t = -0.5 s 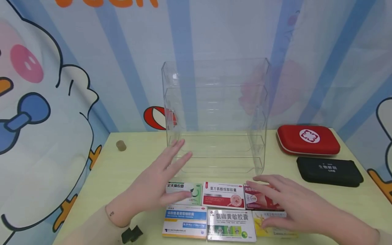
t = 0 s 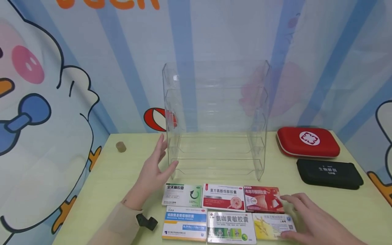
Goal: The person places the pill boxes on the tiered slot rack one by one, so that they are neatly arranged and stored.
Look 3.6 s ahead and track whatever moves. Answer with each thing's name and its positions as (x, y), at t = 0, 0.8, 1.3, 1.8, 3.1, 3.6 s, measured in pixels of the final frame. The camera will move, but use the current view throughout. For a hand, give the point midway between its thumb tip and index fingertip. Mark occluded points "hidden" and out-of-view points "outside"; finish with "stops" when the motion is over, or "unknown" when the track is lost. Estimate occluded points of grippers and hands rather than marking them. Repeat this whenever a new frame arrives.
yellow and white pill box: (274, 227) (276, 227) (278, 228) (267, 194) (211, 88) (204, 68)
left hand: (172, 146) (174, 152) stops
right hand: (271, 209) (276, 218) (277, 213) (273, 186) (225, 92) (216, 73)

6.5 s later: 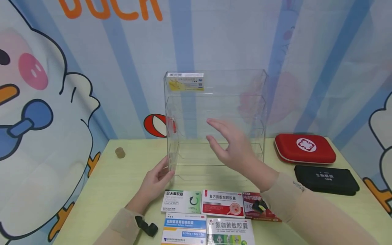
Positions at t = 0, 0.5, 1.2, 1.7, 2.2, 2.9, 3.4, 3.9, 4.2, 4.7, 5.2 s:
white pill box with green picture strip: (230, 233) (230, 233) (230, 233) (230, 233) (231, 233) (234, 237) (234, 233) (238, 214) (243, 178) (245, 131) (242, 86)
right hand: (206, 129) (213, 165) (225, 203) (230, 217) (233, 226) (238, 231) (239, 222) (246, 204) (252, 174) (257, 130) (254, 91)

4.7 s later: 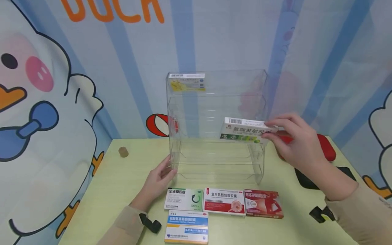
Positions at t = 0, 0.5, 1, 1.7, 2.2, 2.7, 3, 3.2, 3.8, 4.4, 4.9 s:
white pill box with green picture strip: (246, 131) (243, 87) (242, 64) (242, 69) (242, 75) (241, 76) stops
right hand: (257, 129) (255, 91) (254, 71) (253, 71) (252, 74) (251, 77) (250, 79) (250, 80) (235, 106) (222, 143) (205, 173)

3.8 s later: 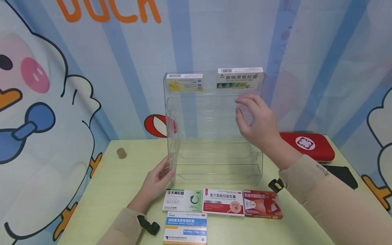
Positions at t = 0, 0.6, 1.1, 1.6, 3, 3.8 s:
right hand: (233, 106) (220, 143) (203, 174) (194, 194) (192, 219) (190, 220)

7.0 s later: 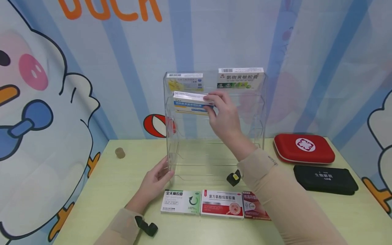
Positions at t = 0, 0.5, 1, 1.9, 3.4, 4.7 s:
red pill box: (255, 206) (255, 206) (255, 206) (255, 206) (261, 206) (266, 208)
right hand: (203, 103) (203, 104) (201, 104) (212, 123) (253, 195) (265, 197)

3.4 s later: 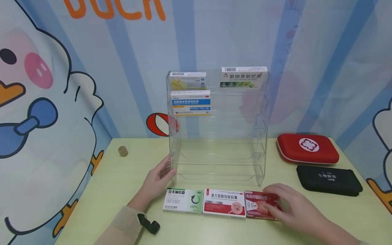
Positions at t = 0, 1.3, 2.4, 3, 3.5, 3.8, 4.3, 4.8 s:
red pill box: (263, 206) (268, 208) (246, 144) (242, 99) (243, 95) (243, 99) (244, 104) (244, 104)
right hand: (255, 195) (267, 197) (254, 142) (250, 101) (250, 95) (249, 98) (250, 99) (250, 101)

